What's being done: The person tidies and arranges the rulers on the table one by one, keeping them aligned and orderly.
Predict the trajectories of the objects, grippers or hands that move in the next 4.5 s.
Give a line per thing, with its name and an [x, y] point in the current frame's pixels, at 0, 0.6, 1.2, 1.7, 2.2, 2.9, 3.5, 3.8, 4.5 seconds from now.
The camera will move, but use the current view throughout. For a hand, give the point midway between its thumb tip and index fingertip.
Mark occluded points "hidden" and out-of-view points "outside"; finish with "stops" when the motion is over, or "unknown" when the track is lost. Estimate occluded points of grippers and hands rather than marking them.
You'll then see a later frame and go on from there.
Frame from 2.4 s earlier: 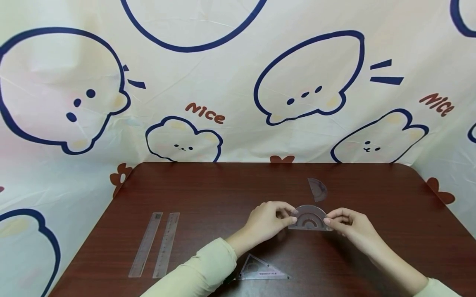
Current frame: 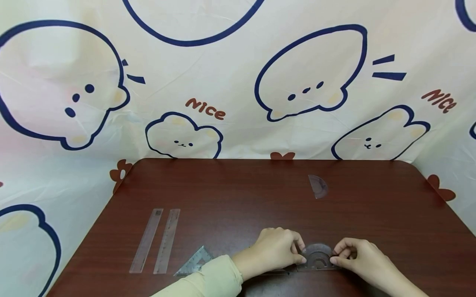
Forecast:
left hand: [300, 259] [299, 259] [297, 259] [297, 258] [300, 253] [298, 232] [295, 213] [290, 205] [290, 202]
right hand: [327, 258] [328, 260] [327, 260] [326, 259] [324, 249] [317, 225] [322, 208] [323, 199] [321, 190]

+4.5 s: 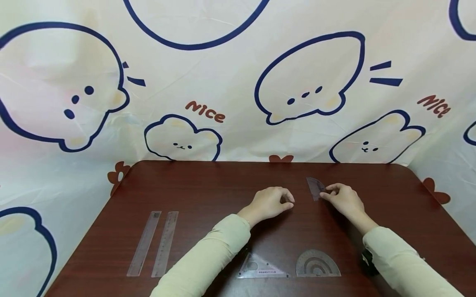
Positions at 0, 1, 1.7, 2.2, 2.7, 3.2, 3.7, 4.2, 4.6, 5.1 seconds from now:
small purple-tinted protractor: [316, 189] [311, 192] [310, 198] [312, 200] [316, 198] [316, 197] [317, 198] [322, 196] [325, 197] [333, 204]
left hand: [289, 204] [290, 193] [296, 194] [302, 200] [306, 199] [306, 198] [307, 200] [309, 197] [315, 195] [322, 201]
right hand: [319, 193] [316, 192] [313, 193] [317, 191] [326, 191] [326, 187] [323, 187] [329, 187] [332, 191] [341, 199]

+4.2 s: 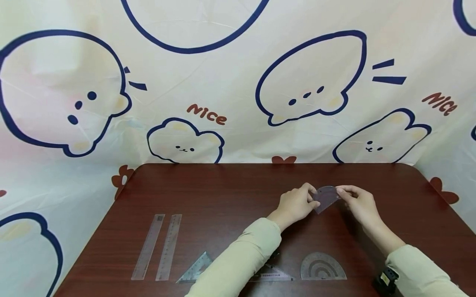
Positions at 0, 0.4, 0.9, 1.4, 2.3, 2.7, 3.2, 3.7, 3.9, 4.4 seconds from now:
small purple-tinted protractor: [326, 197] [328, 198] [337, 205] [346, 216] [363, 234] [365, 244] [363, 256] [364, 263] stops
left hand: [313, 198] [318, 196] [326, 203] [336, 213] [353, 232] [356, 243] [352, 257] [355, 261] stops
right hand: [332, 188] [336, 192] [345, 200] [354, 212] [372, 231] [374, 241] [371, 251] [372, 258] [373, 259] [373, 262]

